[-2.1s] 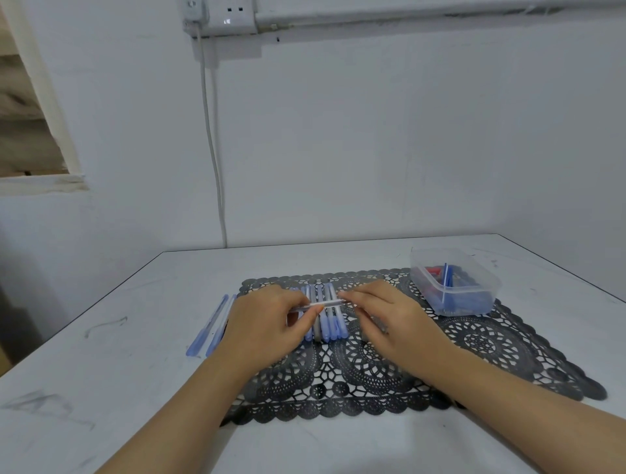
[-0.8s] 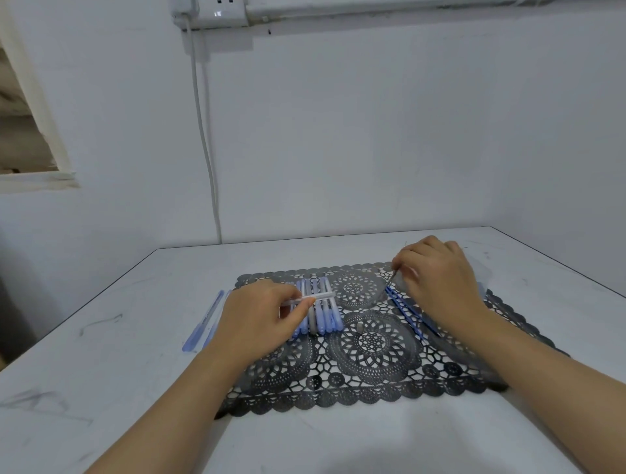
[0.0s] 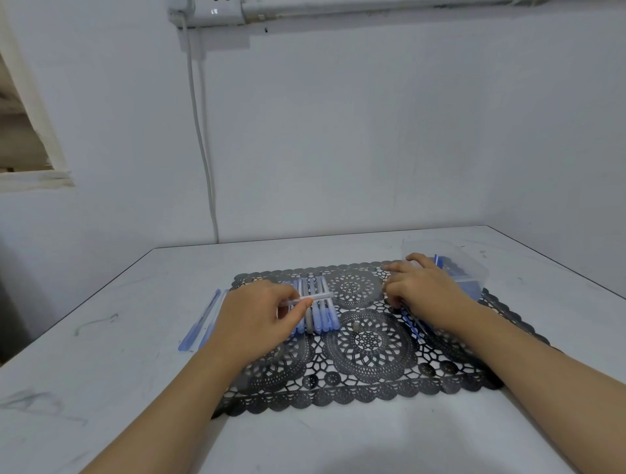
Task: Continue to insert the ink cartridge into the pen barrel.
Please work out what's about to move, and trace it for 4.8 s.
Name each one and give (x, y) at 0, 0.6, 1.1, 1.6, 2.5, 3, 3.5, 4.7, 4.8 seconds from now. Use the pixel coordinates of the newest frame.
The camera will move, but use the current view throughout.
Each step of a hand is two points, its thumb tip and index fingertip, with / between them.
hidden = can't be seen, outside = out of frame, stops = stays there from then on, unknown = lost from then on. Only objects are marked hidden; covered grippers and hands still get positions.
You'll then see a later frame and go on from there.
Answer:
translucent gray pen barrel: (301, 298) (302, 298) (295, 293) (262, 293) (265, 300) stops
thin white ink cartridge: hidden hidden hidden hidden (434, 280) (430, 276) (434, 276) (436, 269) (432, 263)
left hand: (312, 296)/(300, 308) (311, 295)/(293, 311) (298, 289)/(295, 302) (264, 295)/(262, 310) (268, 302)/(269, 316) stops
right hand: (395, 296)/(392, 305) (408, 294)/(391, 300) (444, 234)/(425, 232) (438, 262)/(438, 268) (433, 270)/(430, 267) (436, 259)/(430, 258) (436, 257)/(430, 260) (438, 258)/(432, 253) (436, 252)/(428, 250)

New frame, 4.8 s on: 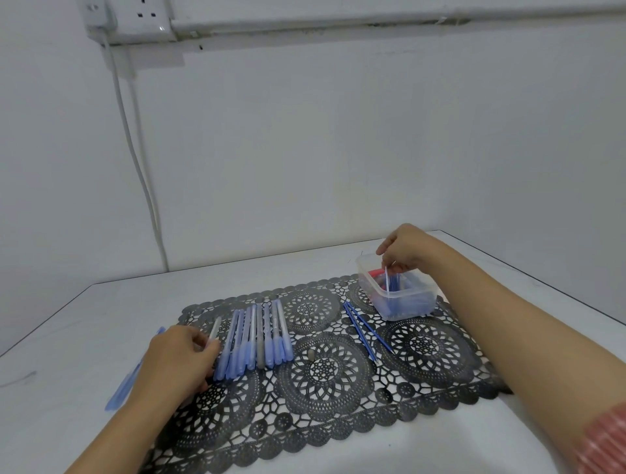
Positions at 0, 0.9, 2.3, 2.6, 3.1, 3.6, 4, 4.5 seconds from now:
translucent gray pen barrel: (213, 334) (223, 313) (243, 321) (245, 321) (247, 322) (251, 324) stops
thin white ink cartridge: (386, 276) (306, 245) (299, 301) (298, 304) (299, 302) (283, 315) hidden hidden
left hand: (215, 337)/(216, 351) (220, 312)/(224, 311) (240, 322)/(244, 311) (241, 323)/(246, 311) (242, 321)/(246, 309) (244, 324)/(251, 313) stops
right hand: (390, 264)/(382, 262) (324, 246)/(294, 238) (315, 304)/(269, 293) (309, 303)/(273, 296) (289, 300)/(306, 290) (288, 311)/(289, 307) (308, 322)/(279, 312) (295, 322)/(265, 308)

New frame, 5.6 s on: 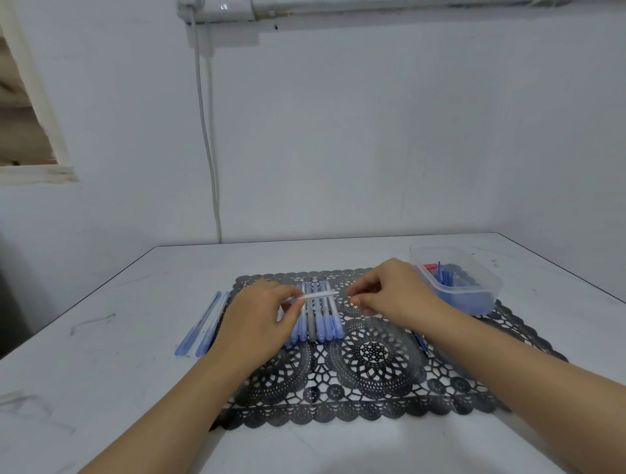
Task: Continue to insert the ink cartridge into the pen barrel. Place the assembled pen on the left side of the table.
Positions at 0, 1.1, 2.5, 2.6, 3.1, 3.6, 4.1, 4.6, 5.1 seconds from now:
translucent gray pen barrel: (306, 297) (310, 291) (315, 291) (314, 290) (315, 291) (315, 288) (275, 265) (197, 291) (208, 307)
small gray pen tip: (349, 297) (341, 285) (344, 284) (340, 283) (342, 284) (344, 285) (299, 245) (203, 279) (214, 293)
left hand: (302, 295)/(306, 285) (307, 292)/(310, 284) (311, 295)/(315, 287) (311, 294)/(314, 285) (312, 295)/(315, 285) (306, 292)/(313, 278) (275, 268)/(275, 263) (202, 300)/(194, 312) (219, 306)/(205, 313)
right hand: (352, 297)/(344, 293) (343, 287)/(334, 279) (340, 277)/(342, 292) (339, 280)/(337, 284) (340, 283)/(336, 284) (343, 273)/(352, 301) (343, 304)/(339, 283) (341, 314)/(338, 293) (340, 314)/(338, 293)

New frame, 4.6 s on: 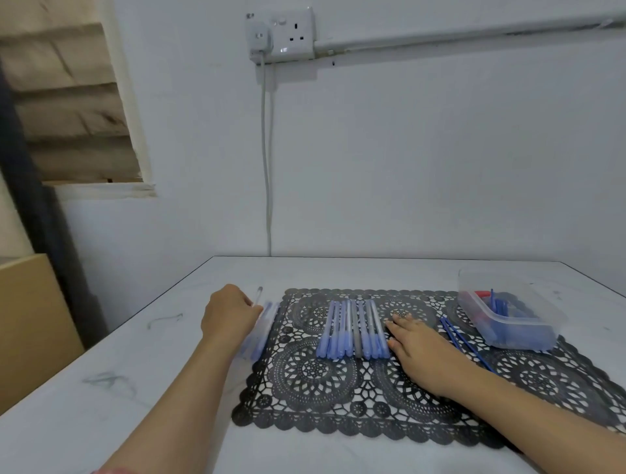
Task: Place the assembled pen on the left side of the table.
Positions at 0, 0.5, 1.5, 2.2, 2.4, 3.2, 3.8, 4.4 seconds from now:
translucent gray pen barrel: (256, 300) (264, 315) hidden hidden hidden (263, 337) stops
small gray pen tip: (260, 289) (268, 303) hidden hidden hidden hidden hidden hidden
translucent blue pen barrel: (379, 329) (379, 329) (379, 328) (398, 313) (389, 297) (340, 296) (351, 327) (365, 332)
small blue pen tip: hidden hidden (372, 303) (387, 286) (380, 265) (354, 271) hidden hidden
left hand: (257, 308)/(251, 319) (271, 315)/(259, 320) (250, 314)/(253, 329) (261, 305)/(261, 303) (293, 285)/(290, 276) (354, 282)/(361, 297) (372, 323)/(364, 329) (376, 330)/(351, 352)
right hand: (387, 334)/(383, 313) (386, 334)/(383, 312) (381, 329)/(374, 332) (396, 328)/(388, 322) (390, 318)/(380, 324) (390, 313)/(378, 294) (375, 320)/(369, 307) (388, 316)/(376, 317)

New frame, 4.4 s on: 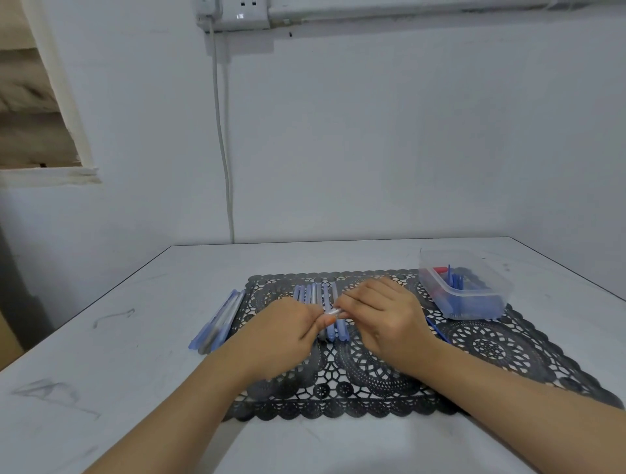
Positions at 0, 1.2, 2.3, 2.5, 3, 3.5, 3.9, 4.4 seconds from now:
translucent blue pen barrel: (325, 314) (317, 313) (305, 313) (306, 312) (308, 310) stops
left hand: (337, 311)/(313, 335) (326, 308)/(302, 331) (323, 309)/(293, 328) (325, 307)/(294, 326) (322, 305)/(294, 325) (319, 300)/(294, 319) stops
right hand: (350, 296)/(338, 298) (334, 308)/(327, 300) (342, 313)/(325, 303) (342, 315)/(329, 305) (341, 310)/(326, 301) (361, 277)/(355, 277) (357, 311)/(349, 311) (349, 297)/(341, 286)

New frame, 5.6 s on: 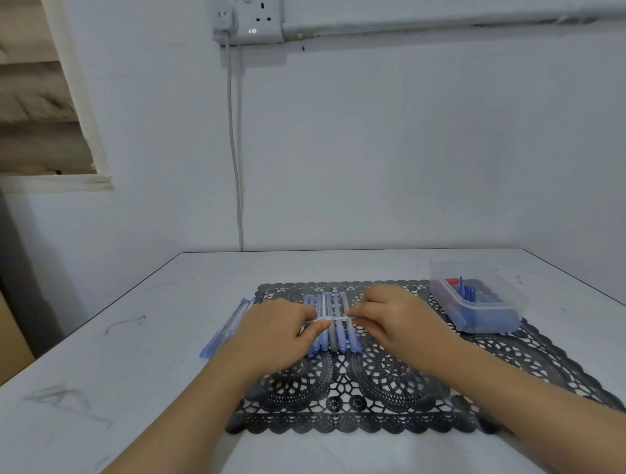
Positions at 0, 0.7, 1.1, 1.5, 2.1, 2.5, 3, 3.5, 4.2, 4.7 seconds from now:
translucent blue pen barrel: (319, 320) (319, 316) (318, 317) (301, 299) (279, 341) (281, 348) (280, 348) (280, 348) (280, 346) (293, 297)
thin white ink cartridge: (340, 319) (390, 300) (412, 339) (424, 341) (430, 336) stops
thin blue ink cartridge: hidden hidden hidden hidden hidden hidden hidden hidden (456, 244) (387, 262)
left hand: (329, 313)/(304, 330) (328, 309)/(303, 330) (329, 311)/(303, 334) (302, 293)/(298, 314) (289, 305)/(281, 324) (292, 311)/(279, 331) (293, 314)/(283, 335) (294, 312)/(283, 335) (293, 310)/(287, 330) (304, 284)/(307, 274)
right hand: (356, 320)/(349, 314) (422, 301)/(409, 294) (428, 327)/(415, 324) (427, 328)/(415, 326) (457, 261)/(442, 259) (460, 295)/(463, 292) (454, 292)/(457, 290) (457, 294)/(462, 291) (466, 250)/(441, 246) (389, 261)/(381, 258)

